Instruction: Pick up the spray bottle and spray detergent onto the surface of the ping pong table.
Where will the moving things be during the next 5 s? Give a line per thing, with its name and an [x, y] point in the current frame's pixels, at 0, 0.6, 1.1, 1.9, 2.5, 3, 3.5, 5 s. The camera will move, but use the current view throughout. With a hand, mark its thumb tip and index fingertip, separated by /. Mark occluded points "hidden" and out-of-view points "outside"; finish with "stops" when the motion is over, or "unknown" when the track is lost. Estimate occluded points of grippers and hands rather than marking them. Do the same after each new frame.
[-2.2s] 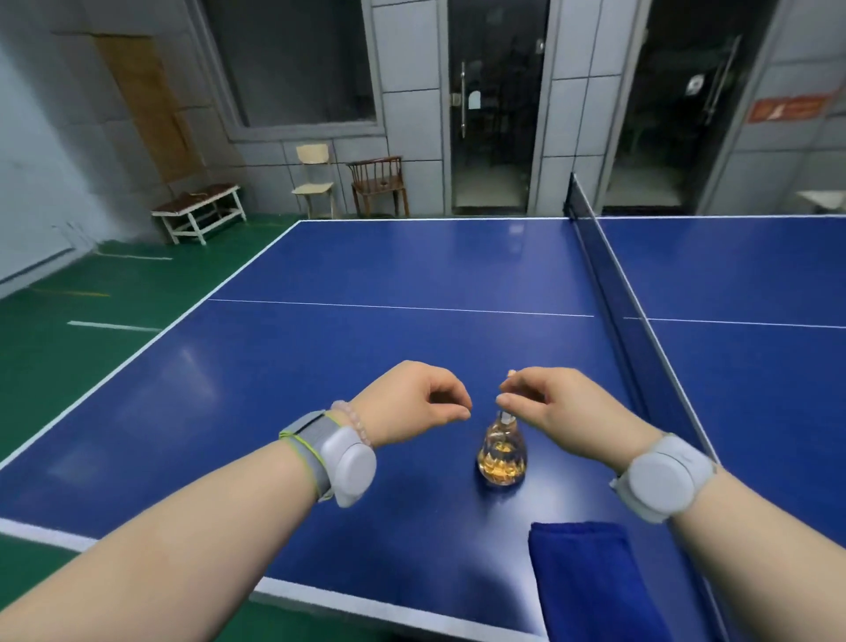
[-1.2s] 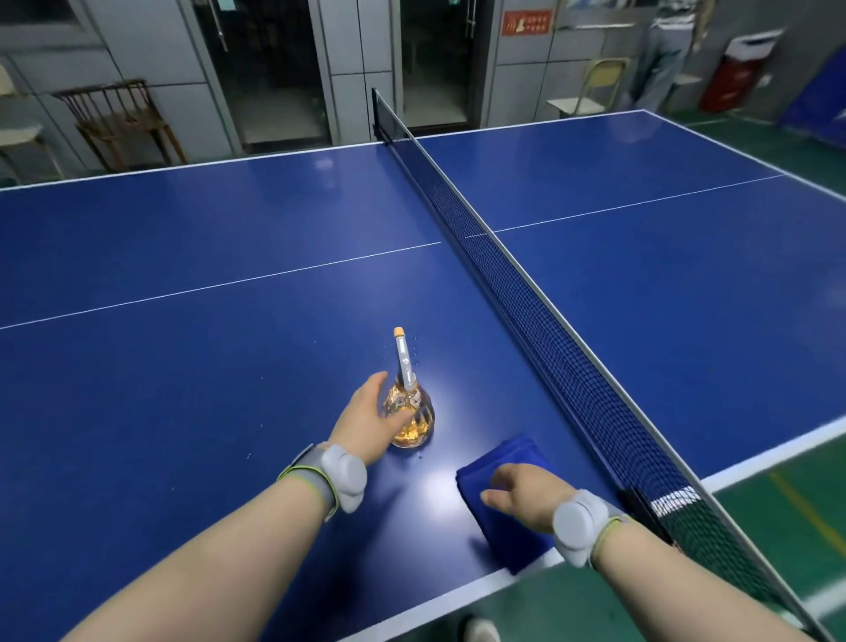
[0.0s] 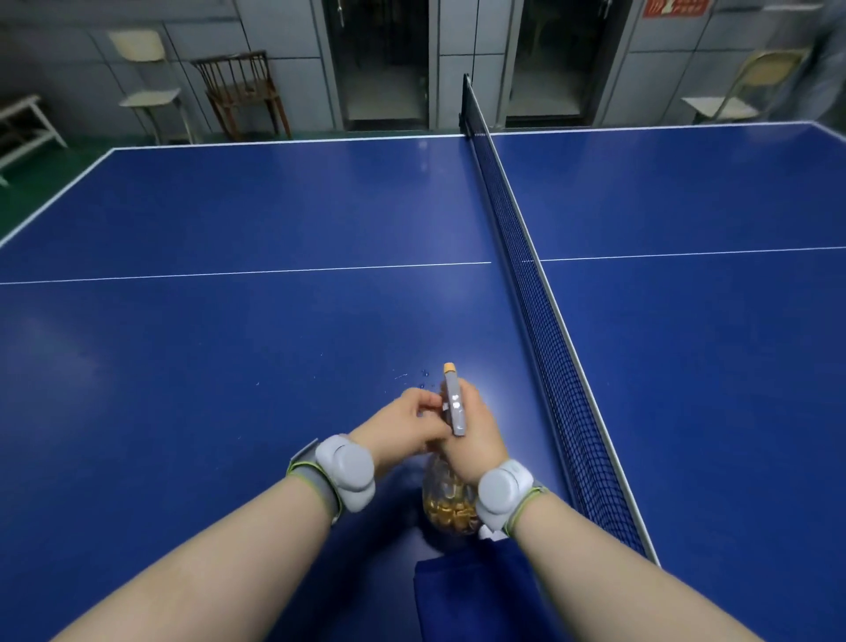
amber spray bottle with gray nozzle: [451, 479] [461, 480] [306, 544] outside outside outside [21, 547] [10, 498]
left hand: [452, 432]/[451, 409] [426, 467]/[424, 436] [246, 555]/[275, 508] outside/[300, 629] outside outside outside outside
right hand: [432, 417]/[439, 394] [461, 407]/[464, 396] [272, 466]/[266, 452] [323, 576]/[332, 561] outside/[218, 627] [23, 598]/[34, 568] outside outside/[9, 506]

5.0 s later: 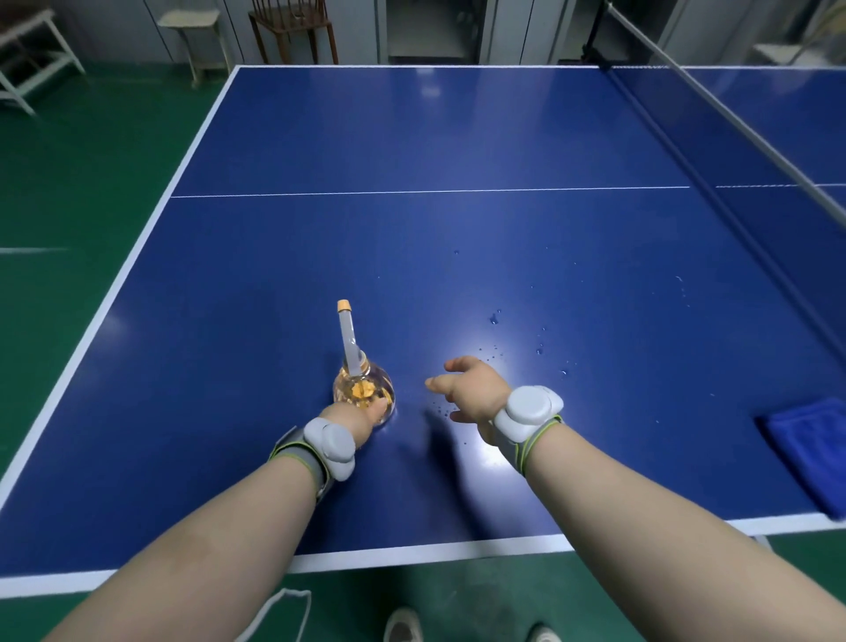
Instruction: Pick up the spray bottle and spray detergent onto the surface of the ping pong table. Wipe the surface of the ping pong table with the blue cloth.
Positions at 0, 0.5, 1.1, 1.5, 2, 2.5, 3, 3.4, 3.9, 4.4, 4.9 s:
amber spray bottle with gray nozzle: [361, 379] [351, 400] stops
folded blue cloth: [814, 450] [814, 450] [814, 450] [805, 457] [813, 431] [826, 411] [747, 389] [657, 395] [771, 367] [765, 344] [616, 344]
left hand: [388, 401]/[371, 429] [547, 436]/[549, 437] [709, 417]/[711, 439] [704, 391]/[700, 391] [704, 366]/[680, 350] [702, 373]/[676, 355] [651, 369]/[630, 350] [620, 362]/[608, 347] [613, 344]/[599, 338] [596, 329]/[589, 315] [589, 323]/[585, 306]
right hand: [427, 382]/[444, 367] [600, 418]/[612, 413] [782, 438]/[778, 429] [808, 455]/[799, 422] [811, 413]/[811, 388] [841, 389]/[840, 365] [739, 376]/[737, 350] [661, 405]/[641, 373] [759, 349]/[760, 329] [756, 314]/[762, 300] [622, 355]/[602, 328]

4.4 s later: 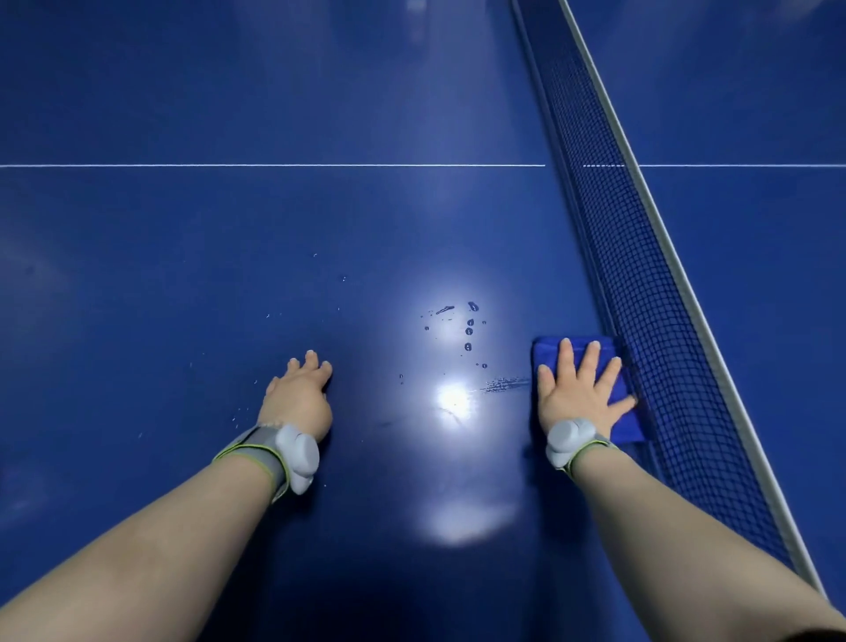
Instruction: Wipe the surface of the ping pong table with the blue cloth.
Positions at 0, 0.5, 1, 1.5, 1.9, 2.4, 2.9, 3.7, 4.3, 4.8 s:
folded blue cloth: [586, 389] [382, 390] [520, 335] [566, 336] [396, 326] [448, 291] [558, 279] [446, 247] [544, 221] [438, 217]
left hand: [311, 389]/[326, 361] [298, 382]/[320, 350] [291, 366]/[309, 332] [293, 357]/[309, 324] [293, 354]/[308, 320] [303, 311]/[306, 307] [347, 288]/[327, 264] [327, 263]/[324, 258] [340, 238]/[339, 231] [340, 227]/[329, 236]
right hand: [544, 367]/[567, 343] [336, 428]/[330, 384] [475, 333]/[486, 302] [518, 313]/[538, 292] [350, 344]/[351, 306] [405, 295]/[408, 263] [510, 258]/[529, 239] [406, 250]/[409, 223] [503, 206]/[515, 189] [409, 223]/[404, 197]

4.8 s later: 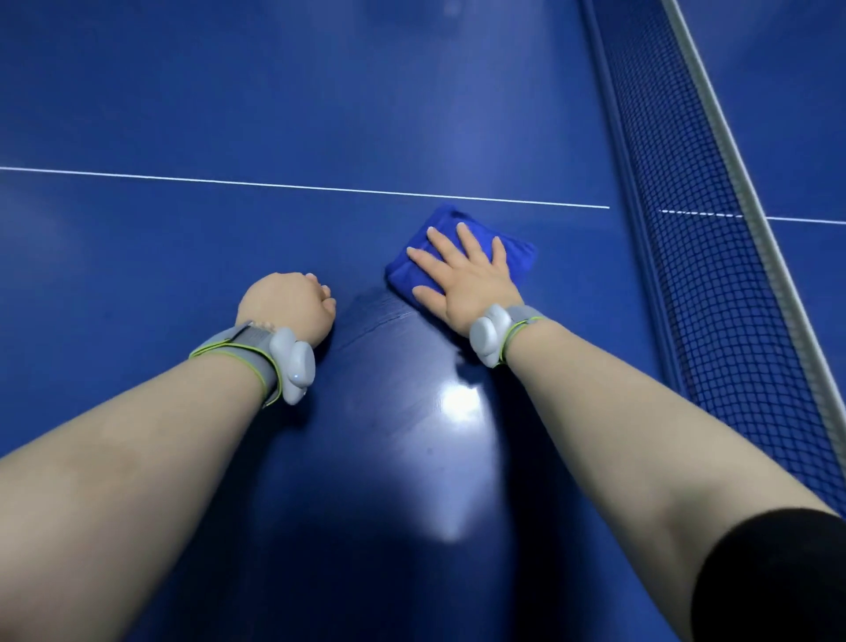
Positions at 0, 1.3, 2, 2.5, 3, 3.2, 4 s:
folded blue cloth: [459, 267] [368, 265] [331, 339] [262, 303] [352, 240] [299, 216] [241, 204]
left hand: [322, 288]/[309, 295] [256, 321]/[253, 296] [116, 381]/[99, 339] [62, 347]/[49, 306] [37, 320]/[59, 302] [51, 320]/[71, 305] [30, 312]/[51, 297]
right hand: [418, 285]/[415, 245] [322, 286]/[321, 247] [269, 341]/[294, 296] [198, 316]/[224, 269] [297, 228]/[335, 203] [243, 210]/[276, 182] [195, 204]/[215, 176]

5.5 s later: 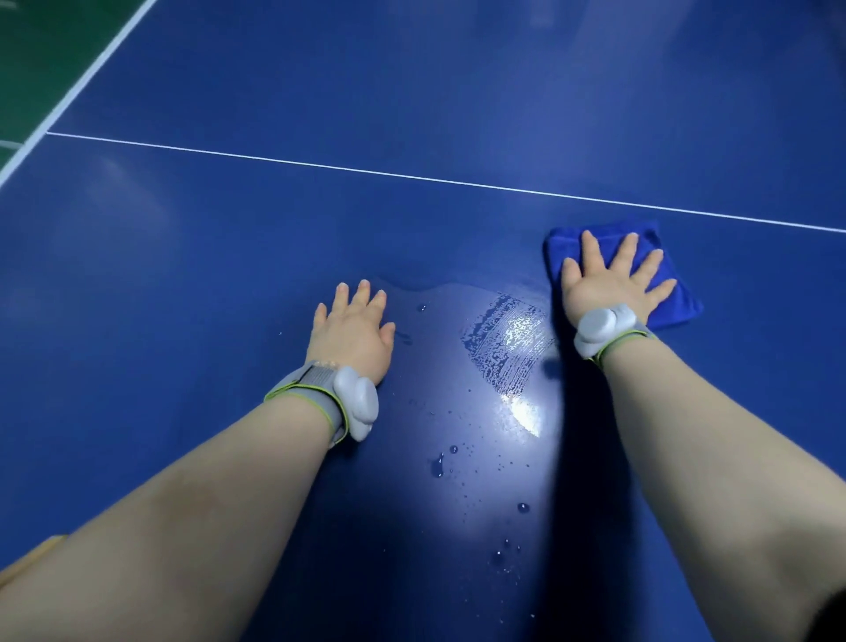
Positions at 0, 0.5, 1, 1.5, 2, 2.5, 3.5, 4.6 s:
folded blue cloth: [620, 277] [390, 326] [567, 337] [556, 386] [472, 429] [732, 486] [632, 524] [546, 609]
left hand: [385, 318]/[377, 289] [322, 389]/[326, 357] [341, 419]/[349, 385] [312, 431]/[334, 399] [309, 461]/[338, 401] [291, 506]/[320, 436] [292, 637]/[319, 546] [307, 619]/[283, 565]
right hand: [573, 263]/[593, 237] [340, 345]/[341, 303] [516, 334]/[533, 297] [503, 367]/[530, 329] [415, 439]/[429, 385] [666, 447]/[701, 418] [567, 523]/[580, 462] [477, 637]/[484, 555]

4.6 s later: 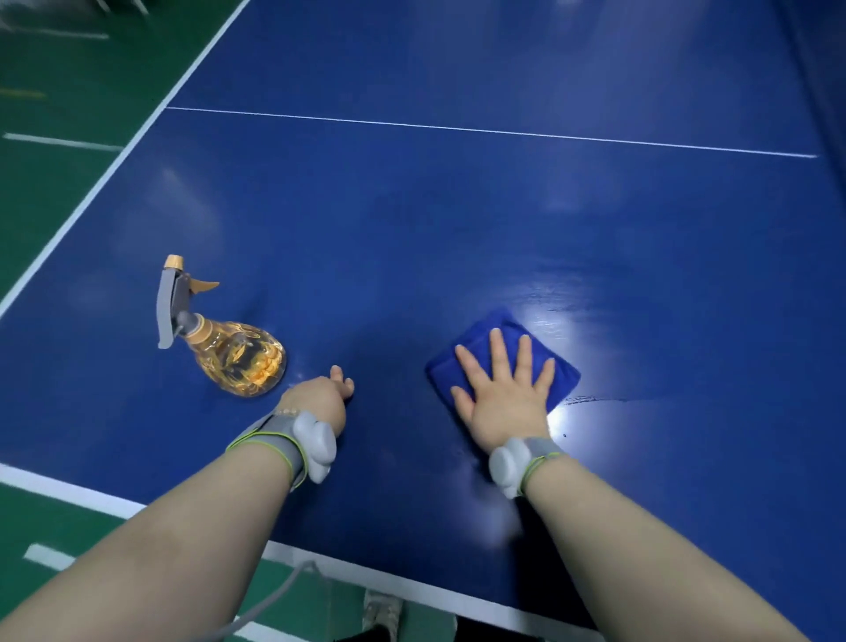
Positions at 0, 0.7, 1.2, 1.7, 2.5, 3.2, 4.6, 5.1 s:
folded blue cloth: [502, 375] [432, 416] [523, 461] [564, 512] [676, 565] [682, 564] [318, 497] [414, 471]
left hand: [345, 396]/[329, 374] [279, 437]/[318, 394] [295, 439]/[335, 407] [324, 444]/[331, 402] [371, 475]/[398, 443] [492, 508]/[507, 471] [154, 471]/[191, 430] [149, 393]/[161, 365]
right hand: [455, 387]/[464, 348] [380, 414]/[407, 374] [474, 445]/[503, 410] [513, 469]/[556, 445] [610, 541]/[640, 499] [632, 591]/[622, 524] [254, 503]/[292, 451] [365, 453]/[403, 419]

